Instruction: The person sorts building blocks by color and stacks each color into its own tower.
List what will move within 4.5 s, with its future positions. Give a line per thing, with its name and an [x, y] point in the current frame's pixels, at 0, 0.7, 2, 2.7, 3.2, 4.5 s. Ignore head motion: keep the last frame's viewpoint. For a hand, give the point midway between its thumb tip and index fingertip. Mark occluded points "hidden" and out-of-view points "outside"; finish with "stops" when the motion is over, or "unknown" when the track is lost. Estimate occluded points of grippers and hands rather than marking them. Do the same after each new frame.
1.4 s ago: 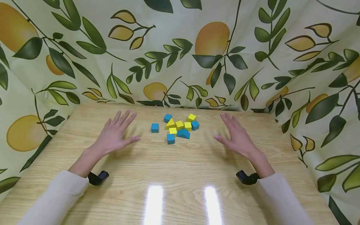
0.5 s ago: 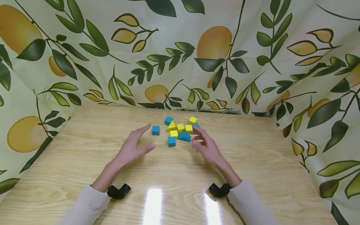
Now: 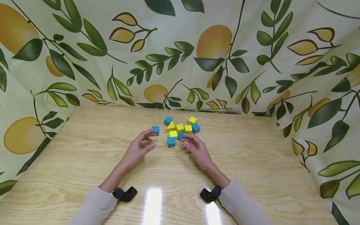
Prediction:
blue cube block: [171, 142] [171, 142] [153, 149] stops
left hand: [155, 137] [169, 143] [152, 149] stops
right hand: [185, 139] [176, 143] [157, 150] [155, 151] [156, 151] [188, 129]

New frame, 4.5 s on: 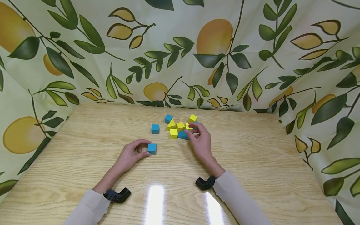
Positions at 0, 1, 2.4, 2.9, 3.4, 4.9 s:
blue cube block: [196, 128] [196, 126] [193, 126] [173, 140] [163, 147] [160, 149]
right hand: [188, 127] [200, 126] [197, 126] [176, 140] [166, 147] [164, 148]

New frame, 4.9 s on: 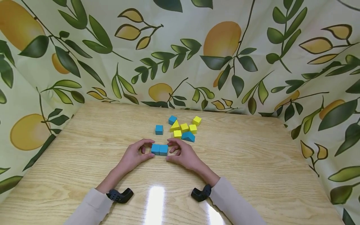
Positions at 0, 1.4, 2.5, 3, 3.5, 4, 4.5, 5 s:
blue cube block: [159, 129] [159, 129] [159, 134] [157, 140] [155, 144] stops
right hand: [168, 149] [161, 129] [162, 134] [160, 140] [157, 143] stops

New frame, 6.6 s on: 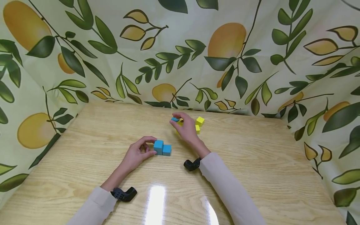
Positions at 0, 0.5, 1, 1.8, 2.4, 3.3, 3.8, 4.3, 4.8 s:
blue cube block: [175, 119] [175, 119] [173, 120] [173, 119] [175, 119] [171, 137] [168, 145] stops
right hand: [173, 118] [175, 116] [174, 118] [173, 117] [176, 117] [171, 137] [168, 145] stops

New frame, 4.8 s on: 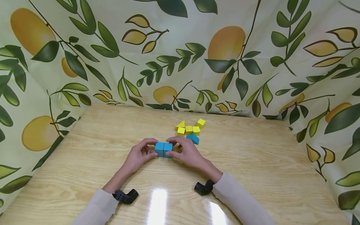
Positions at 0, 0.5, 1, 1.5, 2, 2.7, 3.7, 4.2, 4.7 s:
blue triangular block: [193, 139] [193, 139] [193, 139] [192, 139] [193, 138] [194, 138] [183, 134] [171, 139] [164, 144]
right hand: [167, 148] [171, 142] [189, 130] [197, 137] [196, 140] [197, 139] [186, 136] [174, 140] [167, 146]

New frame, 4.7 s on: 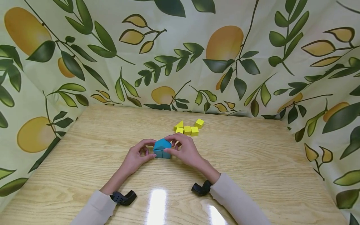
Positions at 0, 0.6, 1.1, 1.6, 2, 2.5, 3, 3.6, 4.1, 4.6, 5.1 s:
yellow cube block: [195, 131] [195, 131] [195, 131] [195, 131] [195, 131] [195, 131] [195, 131] [195, 131] [195, 131] [195, 132] [197, 138]
left hand: [156, 149] [157, 149] [157, 149] [157, 149] [157, 149] [149, 143] [187, 152] [201, 150] [199, 146] [199, 147] [195, 145]
right hand: [165, 146] [165, 147] [165, 147] [165, 147] [165, 147] [173, 145] [201, 141] [206, 138] [200, 132] [197, 132] [198, 139]

